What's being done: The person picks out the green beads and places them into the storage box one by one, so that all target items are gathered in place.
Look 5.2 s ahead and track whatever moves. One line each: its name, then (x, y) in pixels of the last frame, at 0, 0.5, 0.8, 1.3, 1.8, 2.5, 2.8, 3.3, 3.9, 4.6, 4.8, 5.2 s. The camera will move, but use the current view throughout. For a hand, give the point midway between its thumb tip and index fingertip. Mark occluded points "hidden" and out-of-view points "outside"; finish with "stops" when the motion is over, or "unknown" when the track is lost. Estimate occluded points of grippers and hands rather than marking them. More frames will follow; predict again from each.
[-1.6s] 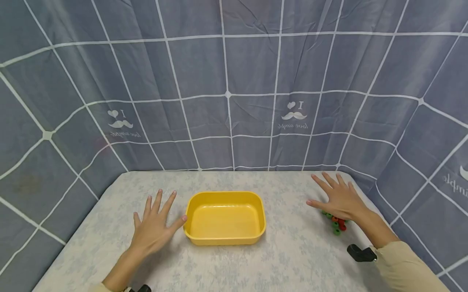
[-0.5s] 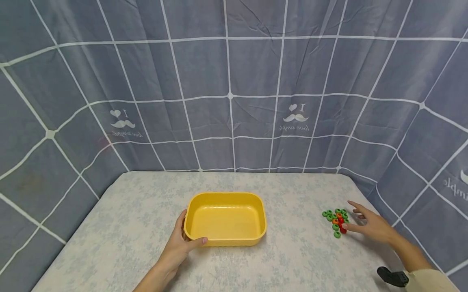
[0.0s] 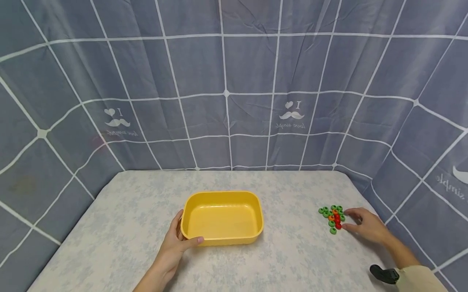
green bead: (342, 218) (342, 217) (342, 216) (323, 199) (298, 194) (264, 191) (248, 194) (226, 194) (206, 198) (189, 229) (189, 229) hidden
right hand: (341, 221) (339, 220) (338, 216) (319, 201) (295, 196) (262, 194) (246, 196) (225, 197) (205, 200) (195, 199) (200, 198) (217, 194)

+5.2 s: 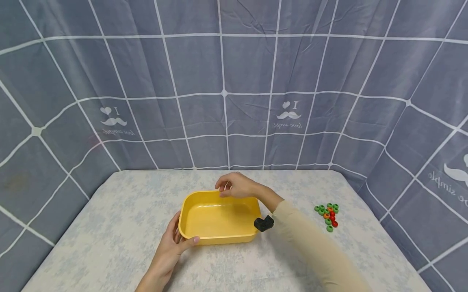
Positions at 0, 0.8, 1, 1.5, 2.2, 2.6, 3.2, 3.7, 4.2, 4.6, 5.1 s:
green bead: (335, 206) (335, 206) (335, 206) (335, 206) (335, 206) (335, 206) (335, 206) (335, 206) (336, 205) (335, 202) (325, 196)
right hand: (215, 194) (237, 193) (241, 193) (254, 190) (284, 188) (301, 189) (329, 195) (334, 207) (332, 207) (331, 204) (319, 198)

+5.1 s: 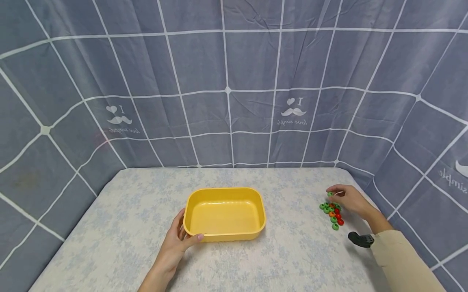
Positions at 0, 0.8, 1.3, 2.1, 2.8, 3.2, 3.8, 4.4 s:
green bead: (330, 194) (302, 188) (284, 186) (257, 188) (228, 191) (217, 193) (217, 214) (217, 214)
right hand: (324, 196) (298, 190) (280, 189) (253, 191) (224, 193) (214, 196) (218, 197) (231, 195)

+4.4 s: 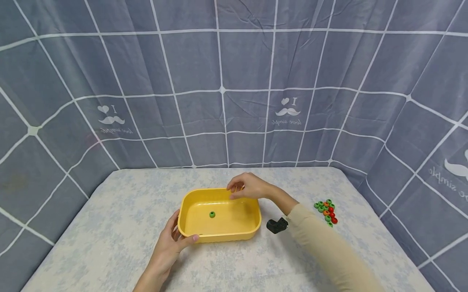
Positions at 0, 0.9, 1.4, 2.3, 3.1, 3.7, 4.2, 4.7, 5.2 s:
green bead: (333, 205) (333, 205) (333, 205) (333, 205) (332, 204) (329, 200) (322, 192) (304, 188) (289, 185)
right hand: (226, 195) (259, 190) (286, 186) (323, 194) (330, 207) (325, 202) (317, 194) (300, 190) (285, 188)

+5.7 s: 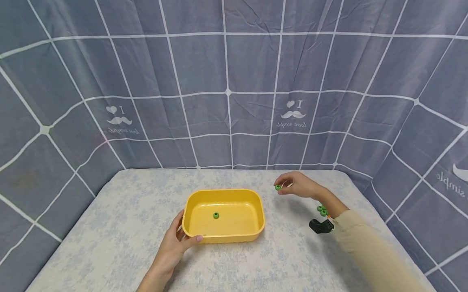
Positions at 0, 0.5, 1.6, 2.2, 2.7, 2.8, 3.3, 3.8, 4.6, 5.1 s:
green bead: (278, 187) (261, 187) (231, 191) (218, 200) (225, 207) stops
right hand: (274, 190) (257, 191) (228, 195) (215, 195) (226, 194) (229, 194) (244, 192) (264, 190) (301, 187) (322, 195)

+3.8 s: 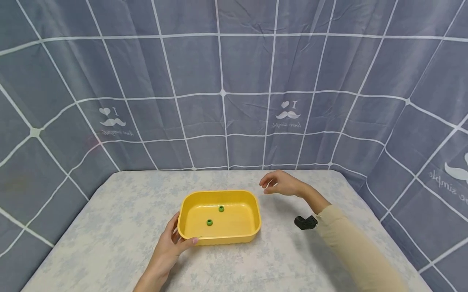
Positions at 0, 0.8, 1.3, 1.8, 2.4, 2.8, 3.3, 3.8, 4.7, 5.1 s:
green bead: (326, 204) (326, 204) (326, 204) (326, 204) (327, 206) (326, 205) (323, 201) (313, 192) (288, 191) (274, 191)
right hand: (260, 190) (296, 187) (318, 195) (323, 206) (325, 207) (322, 207) (320, 202) (309, 195) (285, 193) (271, 195)

